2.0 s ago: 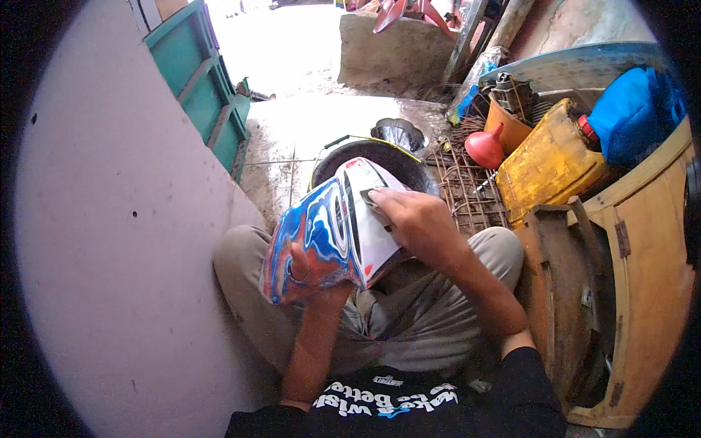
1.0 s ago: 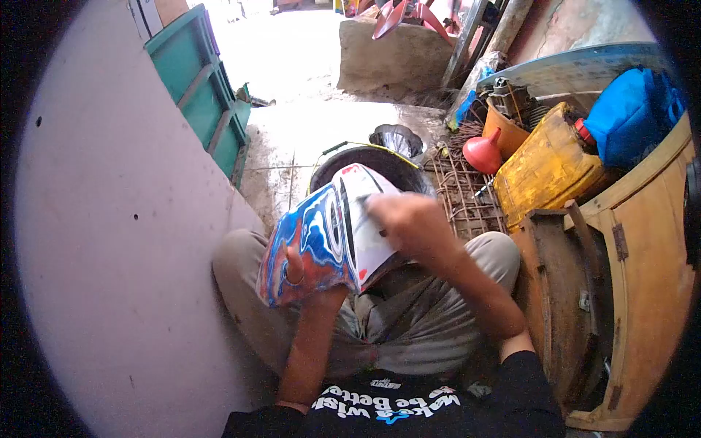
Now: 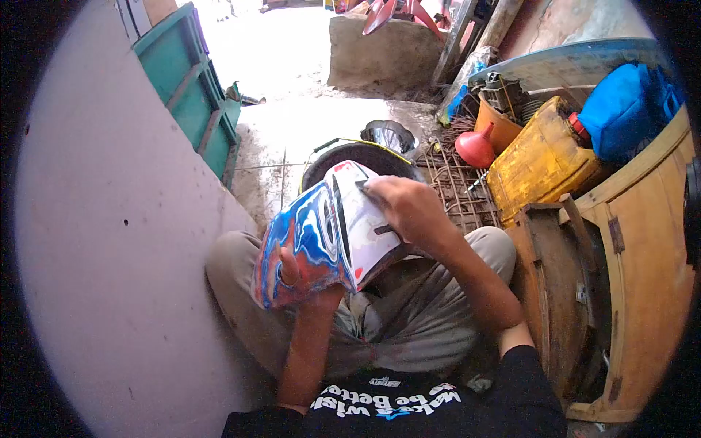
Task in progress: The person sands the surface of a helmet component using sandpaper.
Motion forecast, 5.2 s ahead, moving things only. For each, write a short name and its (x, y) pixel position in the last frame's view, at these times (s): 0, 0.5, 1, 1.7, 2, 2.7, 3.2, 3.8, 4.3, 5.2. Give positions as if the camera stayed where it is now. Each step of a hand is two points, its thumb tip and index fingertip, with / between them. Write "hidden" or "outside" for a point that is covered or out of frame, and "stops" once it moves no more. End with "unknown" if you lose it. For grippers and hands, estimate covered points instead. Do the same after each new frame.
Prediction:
small piece of sandpaper: (363, 186) (312, 260) (350, 188) (346, 209) (353, 198) (313, 256) (357, 208) (313, 281) (350, 219) (337, 227)
left hand: (268, 257)/(314, 207) (266, 255)/(297, 212) (276, 254)/(316, 204) (276, 253)/(318, 206) (277, 253)/(314, 203) (273, 255)/(318, 208) (276, 257)/(315, 206) (272, 253)/(311, 207) (277, 253)/(321, 211) (275, 252)/(312, 208)
right hand: (376, 203)/(367, 192) (339, 268)/(323, 257) (365, 210)/(349, 191) (361, 223)/(349, 211) (365, 211)/(355, 201) (342, 260)/(324, 254) (368, 222)/(365, 212) (341, 285)/(322, 271) (364, 237)/(352, 221) (356, 243)/(345, 227)

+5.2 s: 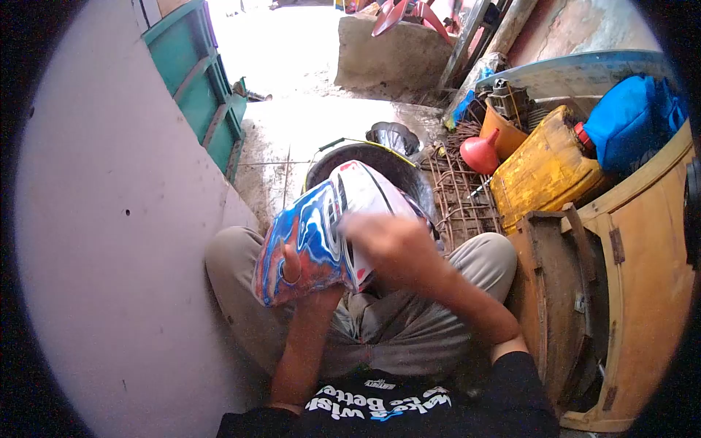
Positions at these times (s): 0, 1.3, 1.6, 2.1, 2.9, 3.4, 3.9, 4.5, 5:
blue and white painted helmet shell: (331, 232) (336, 223) (338, 227) (336, 231) (338, 227) (338, 232) (340, 221) (334, 230) (332, 214)
small piece of sandpaper: (341, 227) (327, 253) (313, 276) (361, 196) (312, 268) (364, 184) (318, 253) (351, 185) (317, 251)
left hand: (278, 249)/(316, 206) (278, 249)/(318, 208) (264, 256)/(308, 206) (259, 251)/(317, 204) (272, 244)/(311, 203) (276, 252)/(319, 204) (273, 248)/(322, 201) (274, 243)/(318, 199) (279, 246)/(326, 207)
right hand: (359, 243)/(350, 227) (351, 264)/(338, 250) (343, 266)/(332, 256) (373, 213)/(364, 202) (339, 281)/(322, 269) (377, 206)/(368, 191) (341, 261)/(330, 249) (367, 201)/(357, 189) (342, 245)/(325, 236)

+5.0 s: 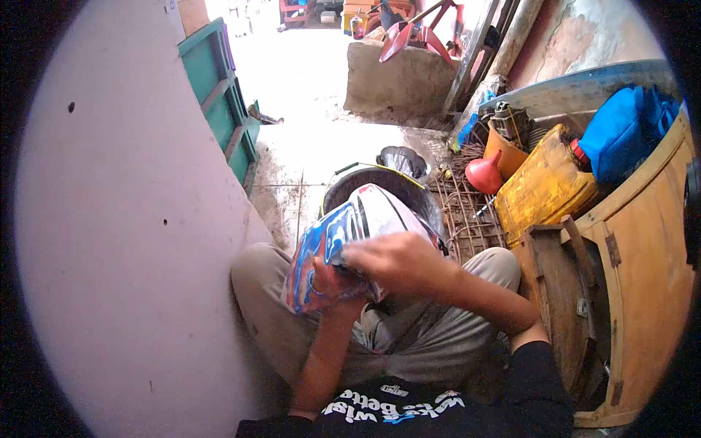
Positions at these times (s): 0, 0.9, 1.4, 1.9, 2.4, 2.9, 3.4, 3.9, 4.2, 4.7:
blue and white painted helmet shell: (355, 232) (360, 247) (361, 240) (362, 247) (362, 240) (362, 247) (362, 242) (362, 247) (361, 248) (367, 247)
small piece of sandpaper: (343, 264) (361, 206) (339, 267) (378, 212) (342, 271) (373, 207) (337, 272) (374, 206) (382, 205) (411, 173)
left hand: (309, 259)/(348, 226) (307, 258)/(348, 220) (301, 267)/(341, 235) (305, 263)/(346, 224) (288, 269)/(337, 232) (305, 262)/(345, 223) (296, 262)/(333, 226) (308, 260)/(344, 220) (304, 261)/(337, 225) (306, 262)/(345, 223)
right hand: (366, 259)/(351, 250) (377, 220)/(370, 210) (358, 283)/(347, 270) (392, 225)/(384, 211) (366, 275)/(352, 266) (389, 218)/(379, 209) (360, 277)/(346, 263) (387, 222)/(382, 213) (389, 219)/(383, 209) (408, 174)/(411, 173)

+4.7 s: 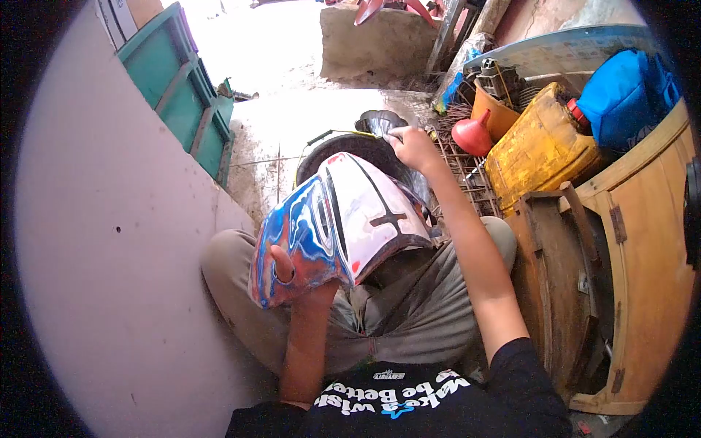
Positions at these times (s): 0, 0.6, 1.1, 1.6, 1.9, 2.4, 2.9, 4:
blue and white painted helmet shell: (334, 227) hidden hidden hidden hidden (318, 216) (324, 228) (328, 230)
small piece of sandpaper: (389, 137) hidden hidden hidden hidden (338, 111) (328, 175) (319, 271)
right hand: (386, 138)/(389, 136) (375, 189)/(377, 188) (374, 194)/(374, 194) (365, 192)/(367, 191) (366, 203)/(370, 201) (338, 107)/(333, 109) (344, 190)/(329, 176) (344, 287)/(323, 270)

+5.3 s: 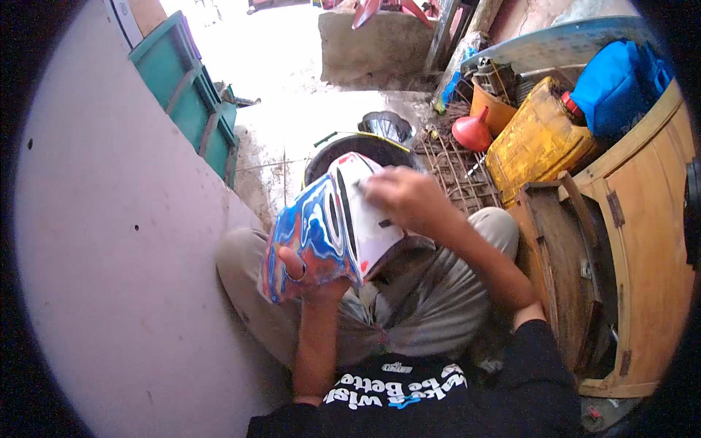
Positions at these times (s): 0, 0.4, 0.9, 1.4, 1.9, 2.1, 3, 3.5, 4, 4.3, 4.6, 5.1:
blue and white painted helmet shell: (340, 227) (334, 232) (335, 226) (333, 212) (334, 225) (337, 226) (334, 199) (335, 211) (327, 223) (328, 225) (330, 227) (335, 226)
small piece of sandpaper: (363, 187) (327, 205) (342, 172) (319, 225) (343, 206) (348, 186) (323, 241) (315, 257) (332, 210) (329, 211) (328, 212) (333, 183)
left hand: (268, 256)/(324, 199) (274, 254)/(325, 199) (269, 255)/(324, 199) (266, 256)/(325, 202) (261, 258)/(323, 200) (258, 256)/(321, 198) (275, 257)/(311, 205) (277, 252)/(310, 206) (276, 255)/(309, 200) (276, 254)/(316, 200) (271, 255)/(317, 204) (276, 254)/(308, 210)
right hand: (372, 202)/(365, 189) (351, 213)/(333, 200) (360, 184)/(347, 173) (343, 230)/(327, 220) (363, 219)/(349, 207) (368, 201)/(355, 188) (342, 250)/(326, 237) (342, 251)/(323, 241) (350, 225)/(329, 209) (351, 222)/(333, 205) (351, 234)/(325, 215) (344, 193)/(331, 181)

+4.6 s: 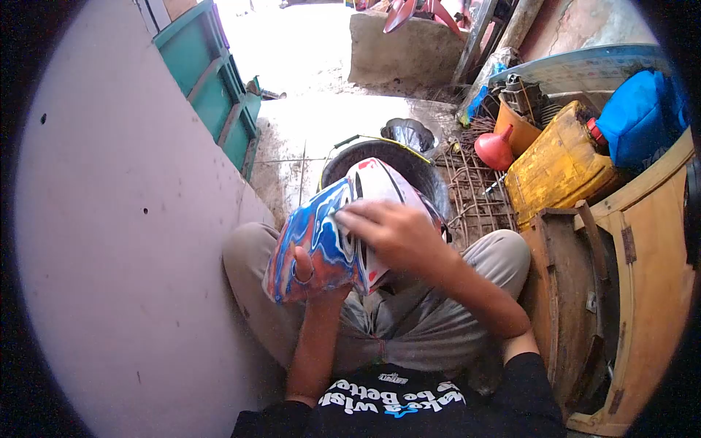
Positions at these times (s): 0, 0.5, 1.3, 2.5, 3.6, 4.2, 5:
blue and white painted helmet shell: (341, 233) (346, 231) (345, 232) (342, 233) (355, 223) (345, 159) (360, 150)
small piece of sandpaper: (341, 218) (349, 188) (352, 193) (343, 219) (354, 251) (347, 190) (373, 134)
left hand: (278, 254)/(330, 208) (284, 253)/(321, 213) (285, 254)/(328, 208) (284, 253)/(334, 207) (282, 253)/(341, 194) (237, 168)/(336, 116) (282, 137)/(357, 121)
right hand: (361, 243)/(338, 221) (359, 200)/(347, 187) (362, 207)/(350, 189) (365, 234)/(351, 219) (383, 256)/(365, 236) (379, 197)/(357, 180) (385, 153)/(375, 136)

